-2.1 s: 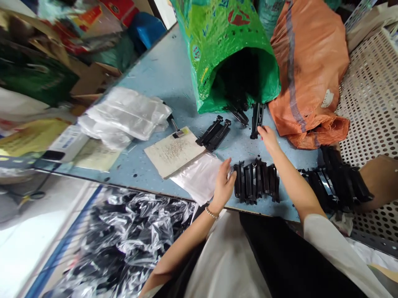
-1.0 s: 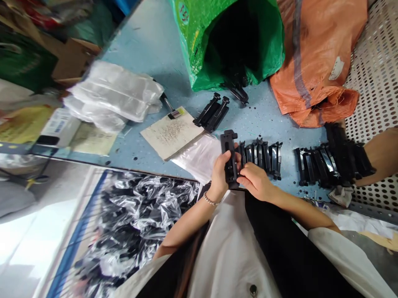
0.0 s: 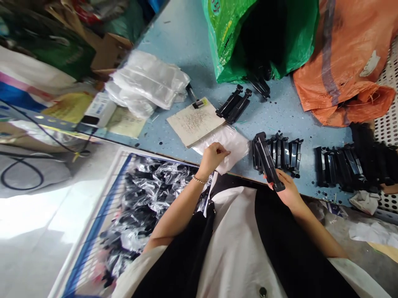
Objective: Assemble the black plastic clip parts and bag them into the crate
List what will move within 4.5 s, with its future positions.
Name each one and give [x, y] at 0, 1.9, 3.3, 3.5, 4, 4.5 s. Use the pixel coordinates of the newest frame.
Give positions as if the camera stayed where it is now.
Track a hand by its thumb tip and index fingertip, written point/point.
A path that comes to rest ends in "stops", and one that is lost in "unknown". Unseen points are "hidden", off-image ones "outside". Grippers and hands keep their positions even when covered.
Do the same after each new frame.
black plastic clip pair: [257, 155] [257, 155] [237, 165] [228, 156] hidden hidden
right hand: [272, 172]/[268, 175] [258, 162]/[250, 158] [242, 175]/[241, 177] [238, 173]/[242, 177] [231, 177]/[229, 176] [267, 149]/[262, 144]

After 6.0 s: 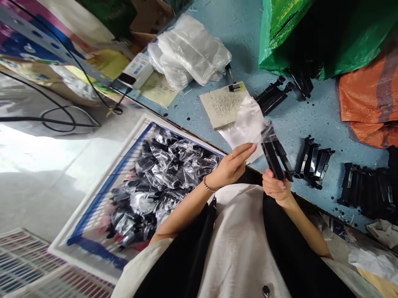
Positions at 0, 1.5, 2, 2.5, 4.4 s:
black plastic clip pair: [307, 158] [307, 158] [296, 154] [273, 159] hidden
right hand: [275, 171]/[267, 178] [290, 166]/[283, 160] [293, 163]/[300, 157] [276, 166]/[270, 171] [324, 162]/[322, 161]

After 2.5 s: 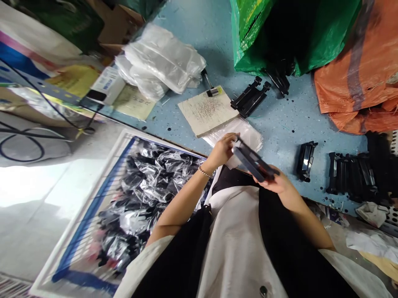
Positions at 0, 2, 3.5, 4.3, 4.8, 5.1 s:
black plastic clip pair: [305, 161] [305, 161] [245, 153] [80, 202] hidden hidden
small clear plastic bag: hidden [236, 138] [247, 149] [172, 171] hidden hidden
left hand: [231, 147]/[240, 137] [244, 155]/[245, 157] [249, 183]/[257, 166] [155, 188]/[162, 174] unknown
right hand: [261, 166]/[257, 171] [308, 155]/[306, 154] [248, 163]/[251, 169] [249, 165]/[248, 161] stops

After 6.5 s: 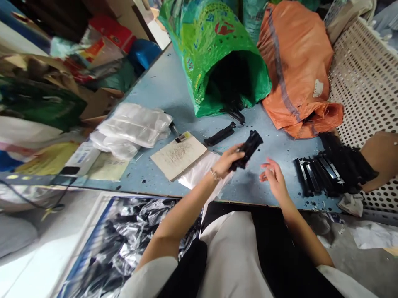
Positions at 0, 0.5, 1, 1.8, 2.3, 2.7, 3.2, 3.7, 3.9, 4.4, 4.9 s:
black plastic clip pair: [247, 150] [246, 174] [239, 166] [230, 160] [245, 173] [255, 171] stops
black plastic clip pair: [220, 135] [220, 135] [220, 135] [220, 135] [220, 135] [221, 137] [240, 164] [230, 161] [252, 175] stops
black plastic clip pair: hidden hidden hidden [234, 113] [234, 113] [234, 113] [234, 113] [234, 113] [233, 112] [227, 147] [231, 163]
left hand: [246, 153]/[246, 146] [251, 176]/[249, 175] [249, 176]/[243, 169] [240, 161]/[240, 167] [256, 168]/[253, 164] [235, 153]/[228, 148] [241, 158]/[238, 150] [234, 156]/[232, 153] [248, 171]/[246, 163] [228, 140]/[229, 142] [233, 152]/[236, 158]
right hand: [264, 170]/[262, 163] [256, 164]/[256, 174] [246, 185]/[249, 199] [241, 187]/[247, 189] [236, 158]/[239, 163] [230, 143]/[232, 143] [241, 148]/[246, 153] [239, 161]/[243, 167] [238, 121]/[239, 120] [241, 161]/[237, 152] [239, 156]/[239, 159]

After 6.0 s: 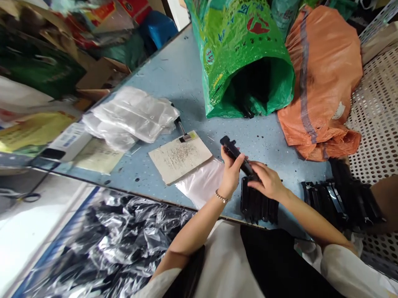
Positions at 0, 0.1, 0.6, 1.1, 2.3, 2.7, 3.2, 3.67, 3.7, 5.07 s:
black plastic clip pair: [238, 157] [242, 171] [239, 184] [241, 196] [246, 199] [252, 173] [250, 171] [249, 171] [249, 171] [234, 176]
left hand: [241, 154]/[226, 142] [245, 160]/[235, 145] [241, 179]/[241, 163] [254, 195]/[245, 168] [238, 216]/[246, 195] [245, 201]/[241, 178] [243, 199]/[241, 177] [241, 198]/[240, 177] [241, 197]/[240, 177] [233, 168]/[229, 159]
right hand: [251, 178]/[248, 164] [254, 182]/[251, 163] [250, 173]/[248, 167] [257, 179]/[254, 173] [265, 187]/[250, 188] [252, 190]/[252, 197] [248, 190]/[252, 185] [250, 189]/[253, 188] [250, 190]/[251, 188] [240, 198]/[247, 199]

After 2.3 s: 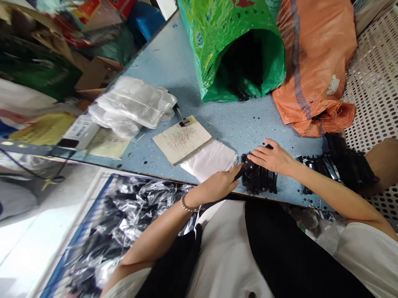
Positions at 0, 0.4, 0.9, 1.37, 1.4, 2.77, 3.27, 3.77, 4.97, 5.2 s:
black plastic clip pair: [244, 169] [248, 145] [247, 144] [246, 144] [246, 144] [232, 150] [248, 168] hidden hidden hidden
black plastic clip pair: hidden hidden hidden hidden hidden hidden [241, 89] [243, 146] [231, 195] [254, 169]
left hand: [238, 183]/[245, 166] [243, 169]/[239, 152] [241, 168]/[238, 151] [239, 167]/[238, 151] [239, 167]/[238, 151] [230, 141]/[227, 135] [244, 161]/[240, 149] [243, 137]/[250, 142] [228, 177]/[227, 174] [220, 171]/[221, 174]
right hand: [262, 157]/[247, 159] [249, 158]/[250, 169] [246, 161]/[249, 158] [247, 160]/[251, 161] [248, 160]/[249, 161] [240, 169]/[246, 172] [242, 91]/[244, 93] [253, 145]/[252, 138] [250, 194]/[245, 186] [261, 174]/[259, 173]

